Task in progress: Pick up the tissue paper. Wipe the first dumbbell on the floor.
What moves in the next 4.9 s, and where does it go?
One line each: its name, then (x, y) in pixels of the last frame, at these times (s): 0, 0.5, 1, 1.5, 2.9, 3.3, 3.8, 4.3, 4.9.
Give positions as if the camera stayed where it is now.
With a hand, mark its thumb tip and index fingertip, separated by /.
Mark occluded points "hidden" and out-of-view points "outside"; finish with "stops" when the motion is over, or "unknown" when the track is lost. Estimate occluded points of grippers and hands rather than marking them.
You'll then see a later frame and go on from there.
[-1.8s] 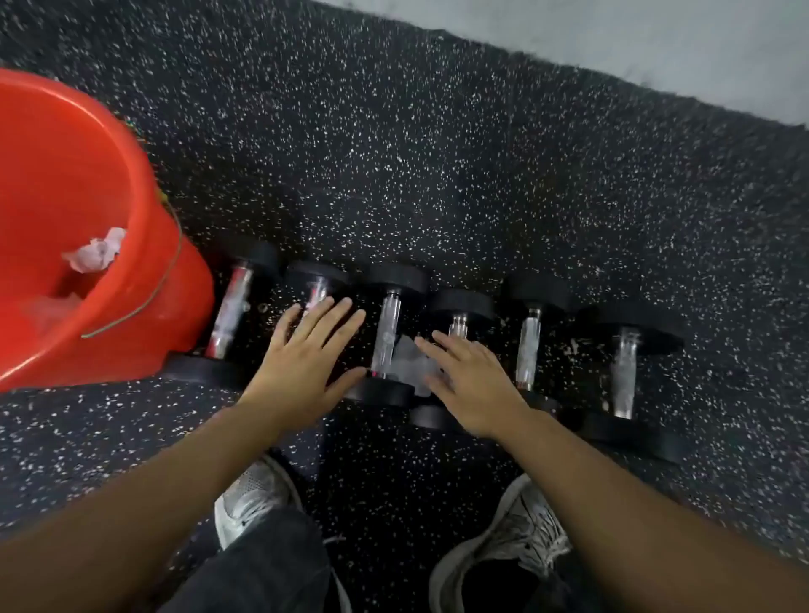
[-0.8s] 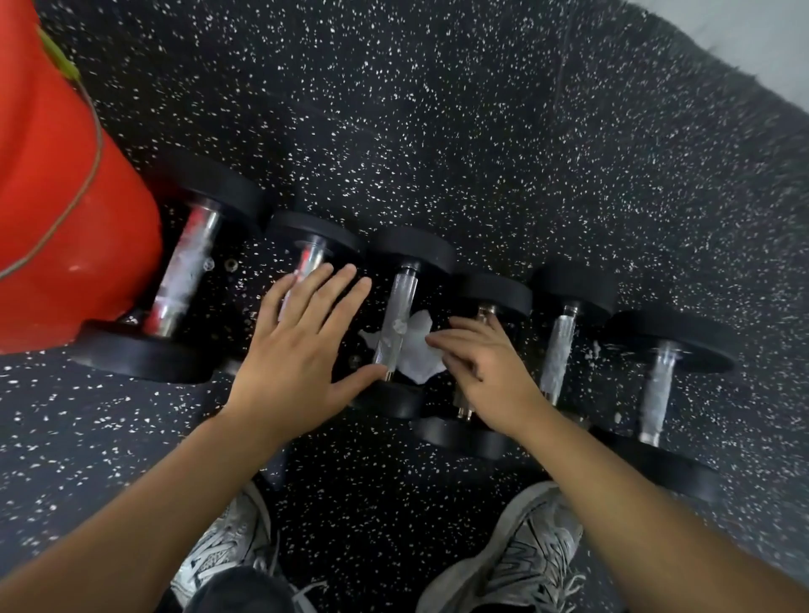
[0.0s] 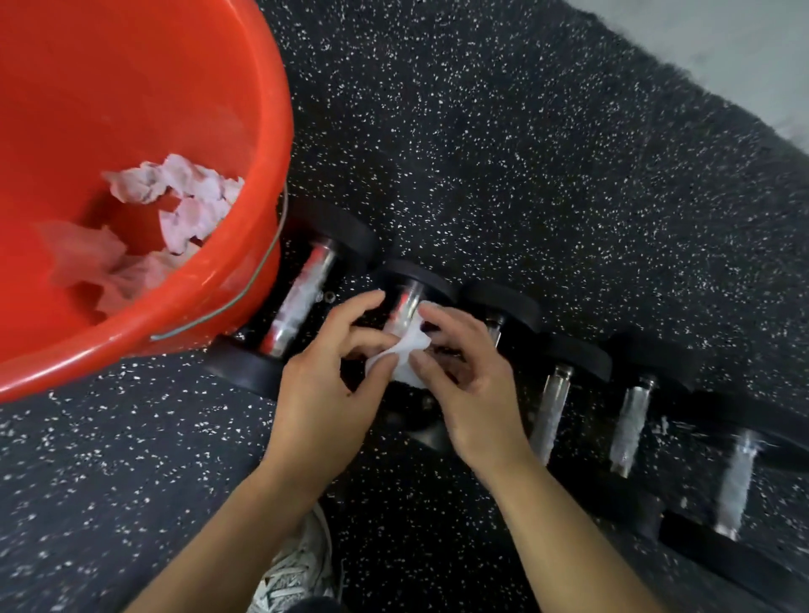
white tissue paper: (404, 353) (348, 338) (345, 326) (323, 273) (305, 321) (322, 286) (318, 293) (330, 280) (288, 330)
left hand: (391, 358)/(380, 298) (340, 350)/(306, 271) (329, 345)/(288, 281) (268, 364)/(234, 318) (279, 373)/(224, 321) (251, 365)/(214, 322) (258, 367)/(213, 327) (281, 373)/(229, 327) (281, 375)/(225, 326)
right hand: (416, 354)/(417, 310) (358, 344)/(344, 314) (340, 346)/(328, 313) (335, 279)/(300, 245) (296, 325)/(268, 305) (312, 286)/(292, 252) (309, 295)/(281, 266) (320, 289)/(299, 256) (269, 343)/(256, 329)

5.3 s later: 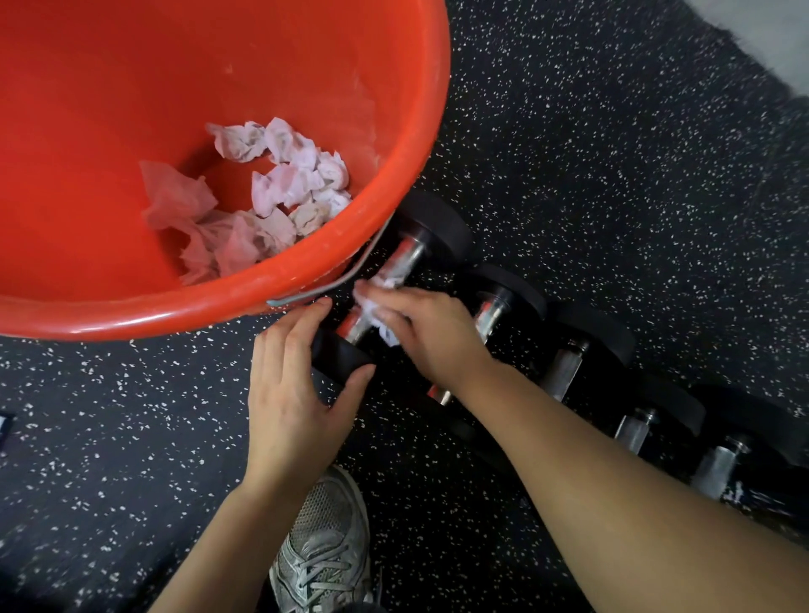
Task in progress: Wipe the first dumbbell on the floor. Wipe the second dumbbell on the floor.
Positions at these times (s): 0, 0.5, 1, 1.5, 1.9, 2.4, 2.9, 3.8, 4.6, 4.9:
white tissue paper: (378, 311) (499, 312) (468, 364) (472, 355) (487, 326) (475, 323) (480, 320) (456, 366) (522, 385) (626, 423)
left hand: (362, 364)/(315, 303) (419, 388)/(378, 322) (454, 419)/(400, 336) (462, 419)/(400, 334) (453, 411)/(396, 332) (434, 398)/(379, 324) (445, 409)/(381, 324) (453, 416)/(382, 324) (439, 404)/(375, 319) (569, 472)/(510, 366)
right hand: (377, 307)/(359, 281) (510, 301)/(493, 277) (477, 365)/(448, 336) (477, 360)/(455, 328) (490, 327)/(473, 297) (483, 319)/(472, 286) (482, 321)/(467, 291) (466, 372)/(438, 342) (528, 395)/(518, 357) (627, 426)/(623, 389)

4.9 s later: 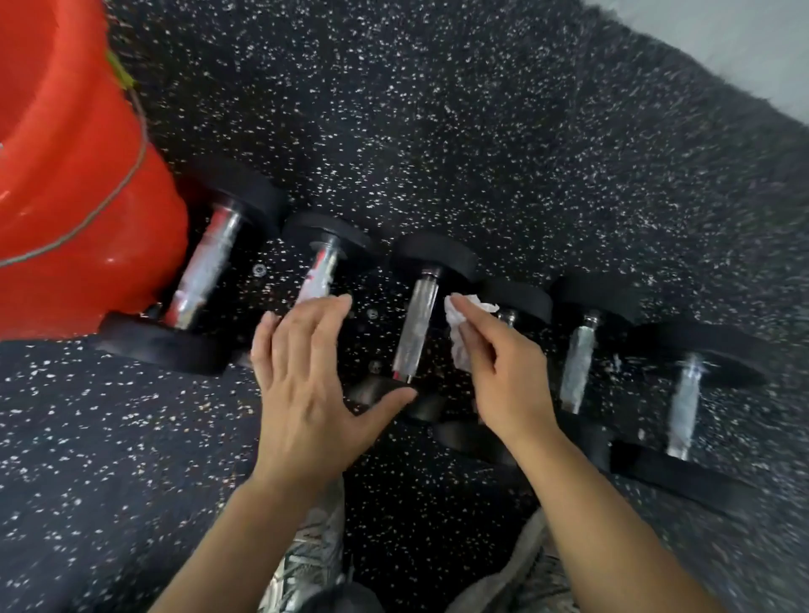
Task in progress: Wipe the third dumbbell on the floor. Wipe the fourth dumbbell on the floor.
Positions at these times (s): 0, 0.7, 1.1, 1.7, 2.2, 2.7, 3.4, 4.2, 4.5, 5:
white tissue paper: (464, 325) (409, 344) (415, 315) (421, 303) (421, 295) (424, 291) (409, 318) (449, 340) (518, 338) (493, 395)
left hand: (410, 382)/(337, 304) (413, 392)/(353, 307) (385, 387)/(316, 309) (392, 395)/(325, 315) (408, 398)/(342, 319) (409, 399)/(338, 317) (389, 393)/(310, 317) (457, 408)/(394, 329) (498, 445)/(455, 349) (504, 453)/(453, 349)
right hand: (465, 327)/(456, 296) (417, 369)/(388, 347) (417, 317)/(402, 291) (418, 311)/(406, 286) (425, 292)/(414, 268) (425, 298)/(411, 273) (406, 339)/(386, 316) (450, 354)/(430, 329) (518, 337)/(503, 315) (500, 411)/(470, 394)

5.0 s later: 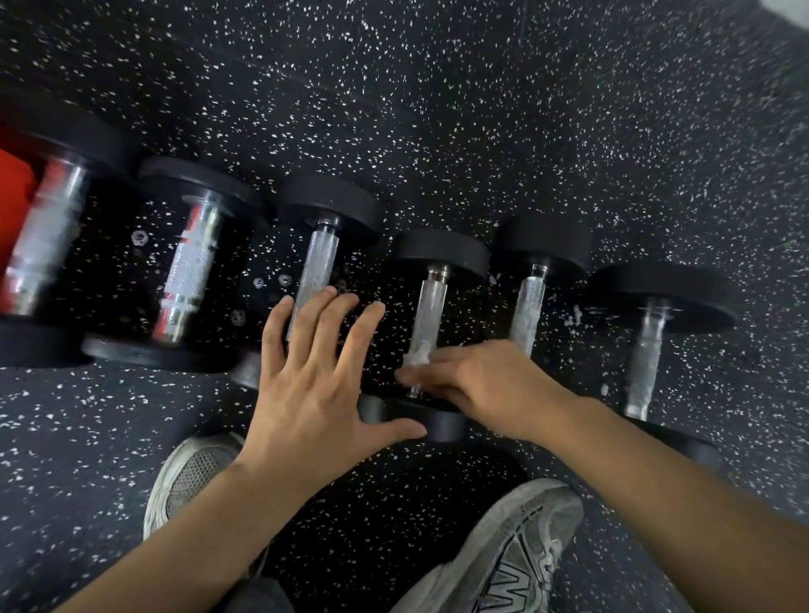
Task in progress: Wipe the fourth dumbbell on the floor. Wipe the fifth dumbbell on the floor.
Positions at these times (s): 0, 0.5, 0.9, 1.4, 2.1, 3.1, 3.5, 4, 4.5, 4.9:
white tissue paper: (418, 361) (416, 352) (418, 311) (430, 292) (422, 340) (561, 292) (544, 291) (559, 298) (562, 292) (548, 321)
left hand: (423, 428)/(365, 313) (416, 427)/(355, 313) (393, 419)/(328, 314) (412, 424)/(357, 316) (422, 427)/(365, 317) (504, 417)/(450, 310) (533, 413)/(495, 309) (548, 410)/(508, 311) (566, 414)/(521, 316) (559, 416)/(516, 307)
right hand: (426, 380)/(393, 363) (423, 378)/(396, 361) (414, 339)/(391, 314) (424, 309)/(405, 288) (418, 360)/(393, 341) (556, 302)/(542, 272) (544, 296)/(522, 278) (559, 303)/(539, 281) (560, 291)/(542, 272) (548, 324)/(527, 304)

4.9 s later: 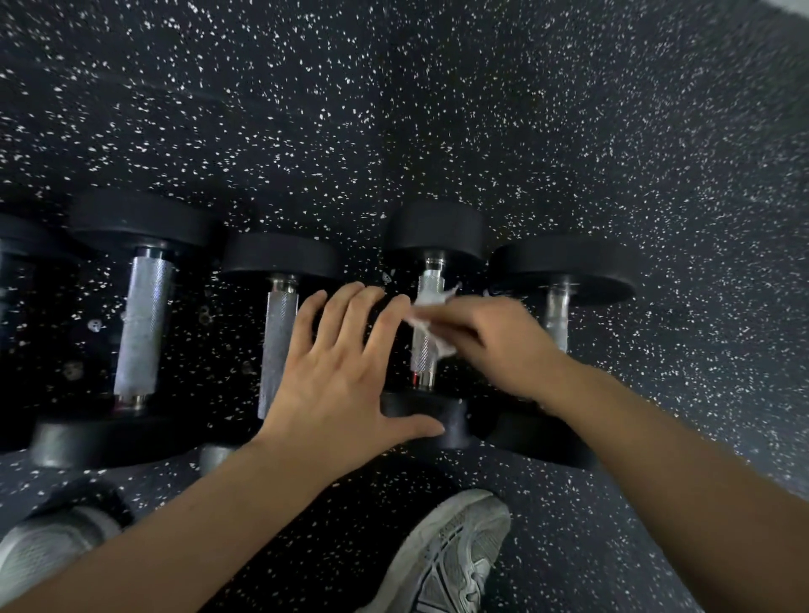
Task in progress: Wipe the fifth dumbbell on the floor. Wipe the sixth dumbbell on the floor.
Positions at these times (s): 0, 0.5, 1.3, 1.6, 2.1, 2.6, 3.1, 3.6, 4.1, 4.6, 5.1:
white tissue paper: (432, 319) (412, 336) (414, 275) (396, 354) (410, 351) (605, 328) (575, 346) (599, 347) (613, 338) (606, 326) (582, 319)
left hand: (442, 428)/(393, 309) (398, 425)/(358, 295) (400, 421)/(351, 302) (394, 418)/(345, 299) (419, 421)/(370, 303) (571, 448)/(519, 321) (610, 442)/(545, 311) (615, 450)/(559, 329) (648, 445)/(582, 324) (620, 438)/(561, 305) (620, 426)/(565, 296)
right hand: (431, 322)/(408, 302) (420, 353)/(390, 333) (412, 283)/(392, 262) (405, 371)/(373, 356) (415, 371)/(386, 359) (604, 338)/(584, 308) (583, 364)/(552, 342) (611, 364)/(576, 344) (615, 350)/(587, 331) (609, 338)/(586, 317) (585, 326)/(564, 306)

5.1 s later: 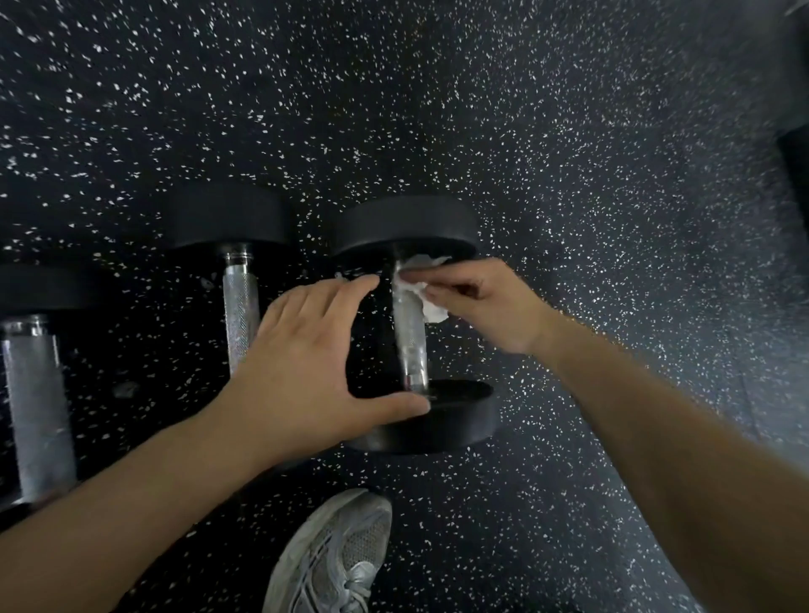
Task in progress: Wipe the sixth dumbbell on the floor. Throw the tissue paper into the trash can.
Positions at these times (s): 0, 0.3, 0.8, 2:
white tissue paper: (423, 286) (410, 352) (392, 354) hidden
left hand: (431, 408)/(381, 267) (406, 418)/(357, 265) (367, 430)/(322, 259) unknown
right hand: (427, 293)/(402, 275) (425, 367)/(394, 363) (408, 379)/(381, 376) unknown

